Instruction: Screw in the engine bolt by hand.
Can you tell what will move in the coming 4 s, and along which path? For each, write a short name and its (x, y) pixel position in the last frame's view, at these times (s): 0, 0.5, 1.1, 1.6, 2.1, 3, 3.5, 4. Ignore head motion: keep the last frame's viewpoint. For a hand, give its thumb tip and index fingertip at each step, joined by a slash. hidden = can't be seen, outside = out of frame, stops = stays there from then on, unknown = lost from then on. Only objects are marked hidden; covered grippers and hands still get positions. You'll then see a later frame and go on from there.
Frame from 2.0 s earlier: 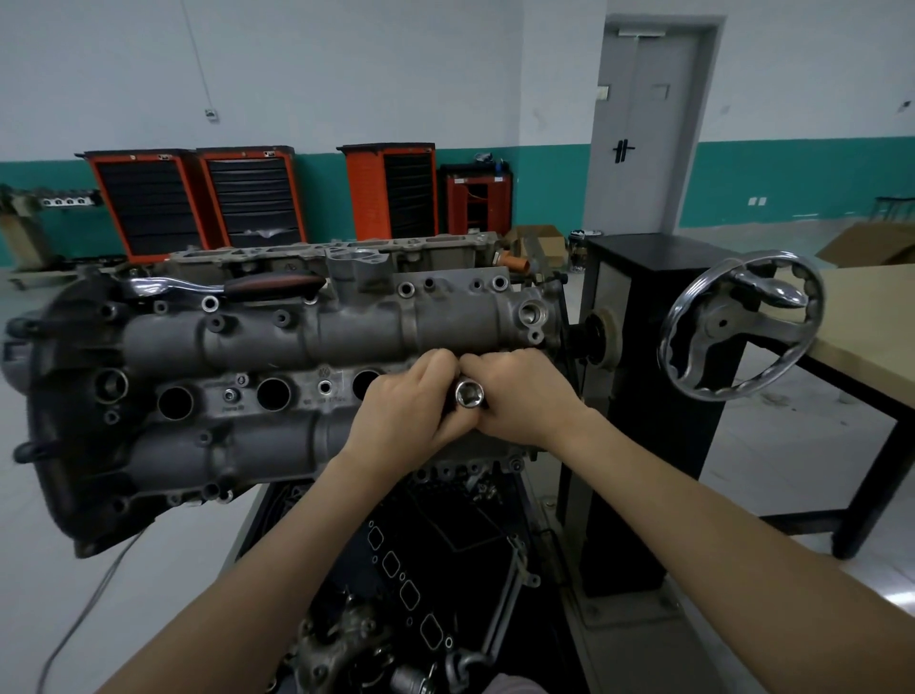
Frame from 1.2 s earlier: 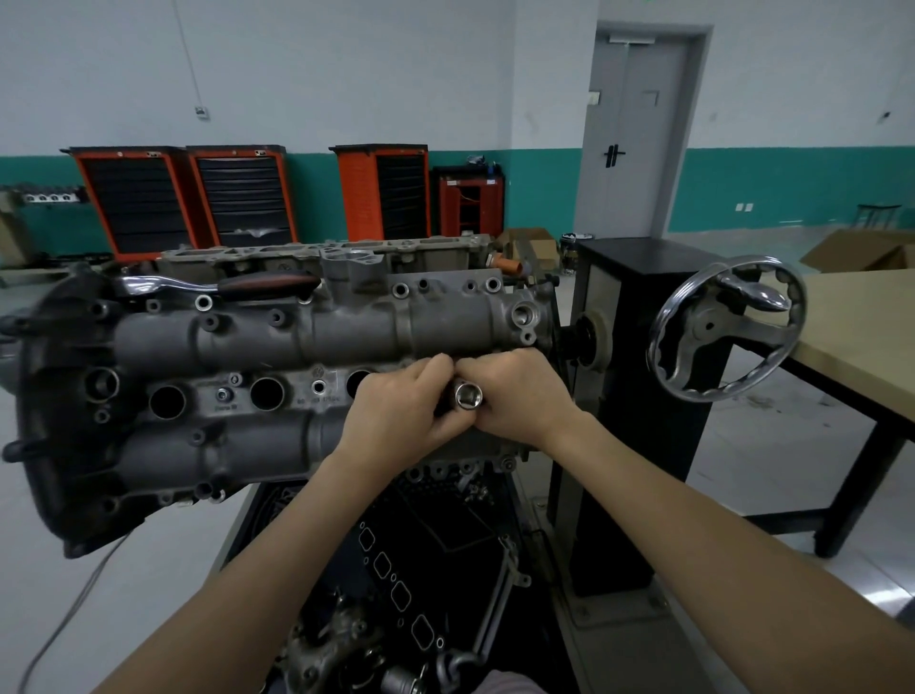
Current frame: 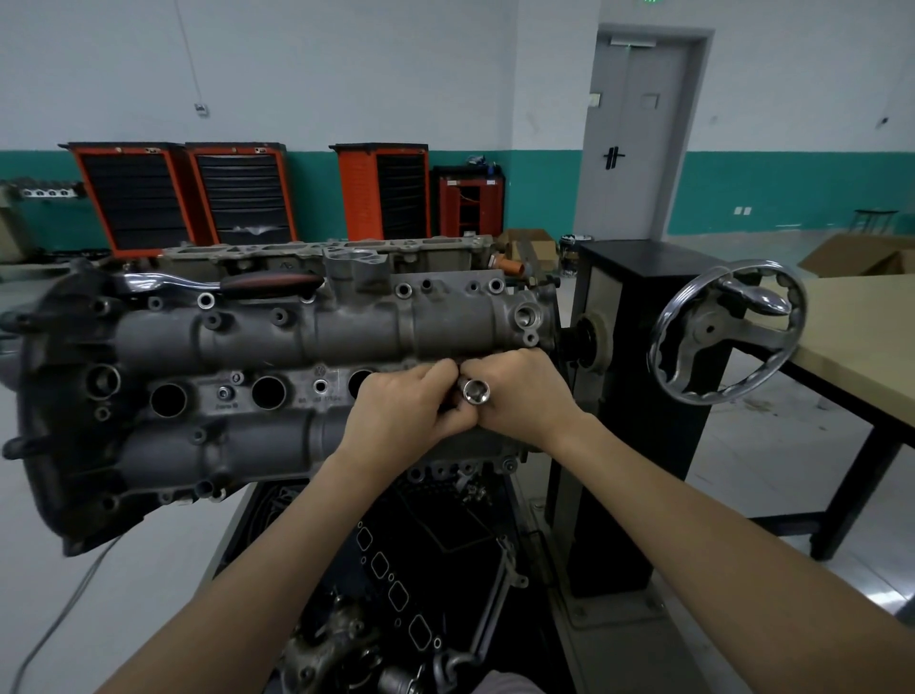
chrome socket extension bar: (475, 391) (466, 392) (471, 394) (465, 386) (460, 377) (473, 386) (473, 386) (469, 379)
right hand: (471, 390)/(484, 395) (466, 387)/(478, 389) (465, 388)/(477, 390) (463, 383)/(476, 385) (455, 386)/(466, 374) stops

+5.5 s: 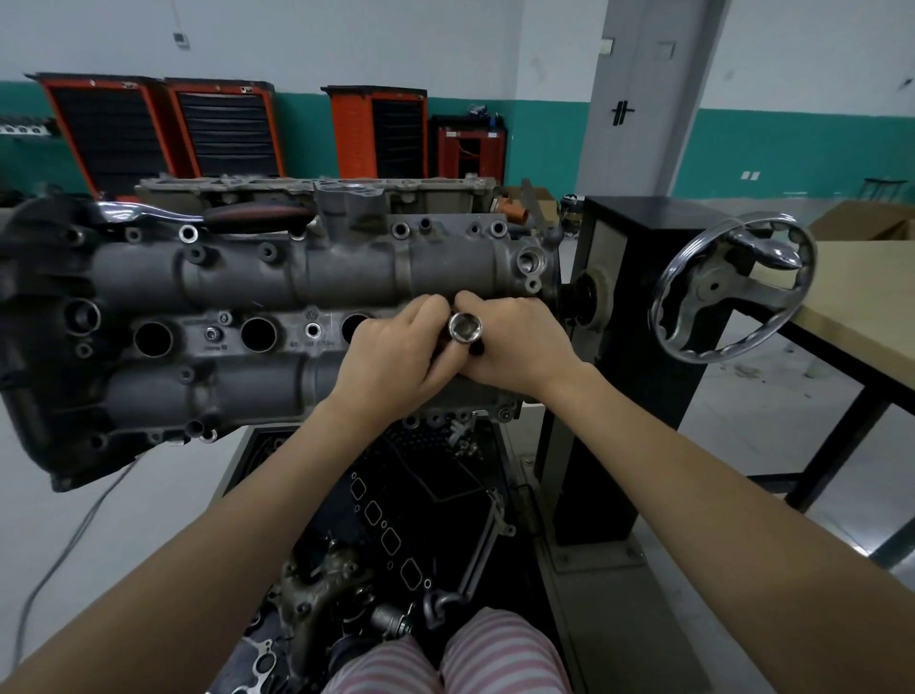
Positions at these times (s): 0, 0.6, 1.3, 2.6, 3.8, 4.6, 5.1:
right hand: (453, 333)/(473, 323) (454, 333)/(469, 318) (461, 333)/(473, 331) (458, 336)/(476, 329) (468, 337)/(482, 342) (456, 337)/(478, 326) (465, 335)/(480, 340)

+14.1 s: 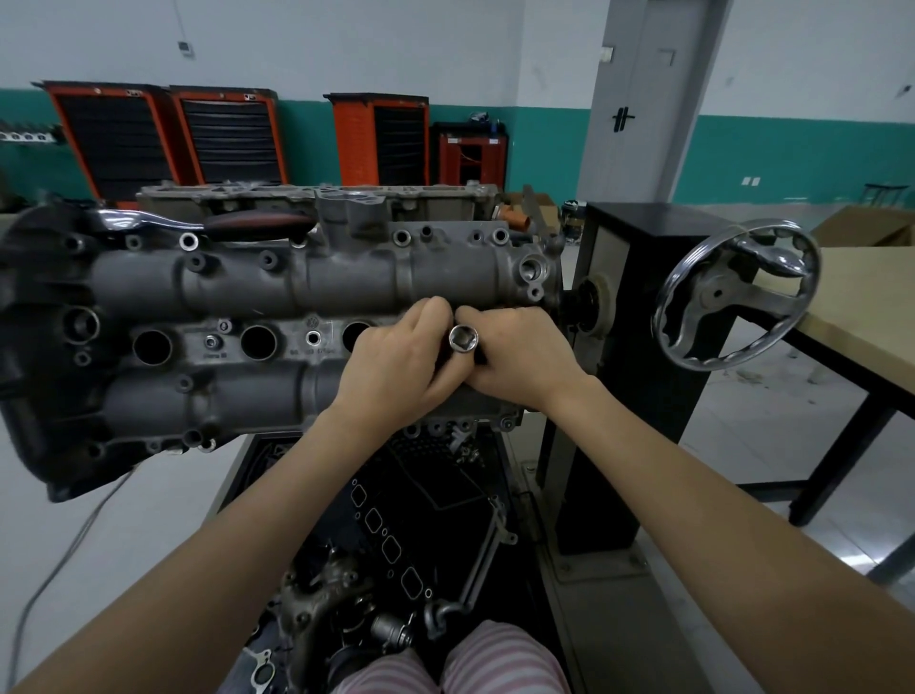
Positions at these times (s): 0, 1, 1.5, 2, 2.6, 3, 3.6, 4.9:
left hand: (465, 331)/(434, 339) (465, 332)/(433, 348) (466, 333)/(433, 346) (467, 333)/(433, 351) (464, 333)/(436, 344) (464, 331)/(434, 346) (465, 340)/(436, 346) (478, 338)/(475, 278)
right hand: (459, 342)/(473, 335) (458, 343)/(474, 334) (461, 341)/(476, 336) (461, 344)/(477, 335) (456, 344)/(472, 329) (459, 341)/(474, 334) (458, 348)/(471, 330) (482, 339)/(489, 279)

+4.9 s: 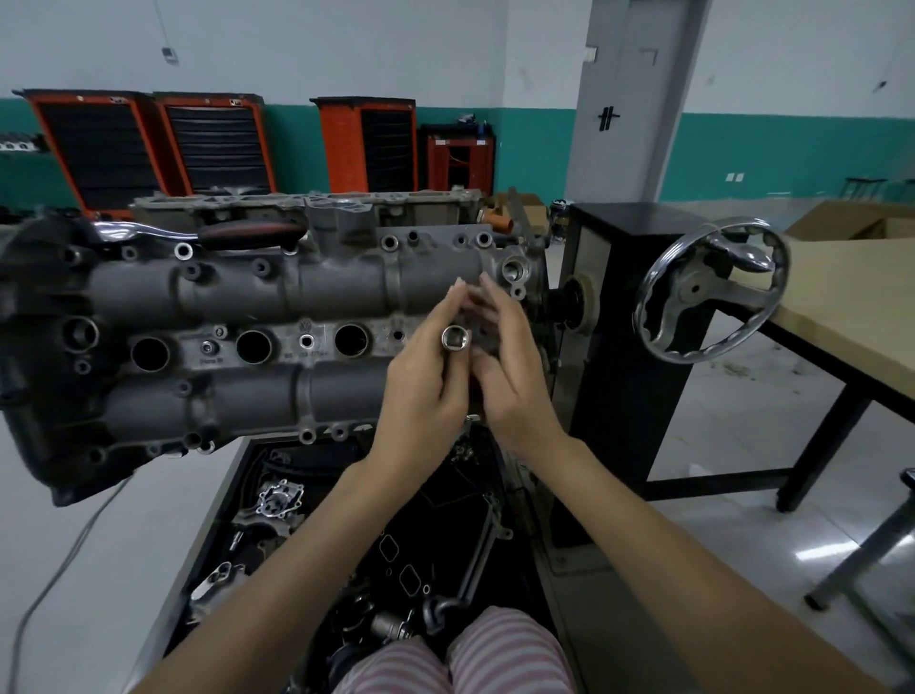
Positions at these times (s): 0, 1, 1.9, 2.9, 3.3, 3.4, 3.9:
left hand: (464, 336)/(460, 280) (415, 287)/(450, 252) (423, 220)/(439, 186) (453, 347)/(442, 294) unknown
right hand: (469, 337)/(474, 281) (455, 333)/(438, 287) (435, 371)/(442, 321) (500, 247)/(475, 222) unknown

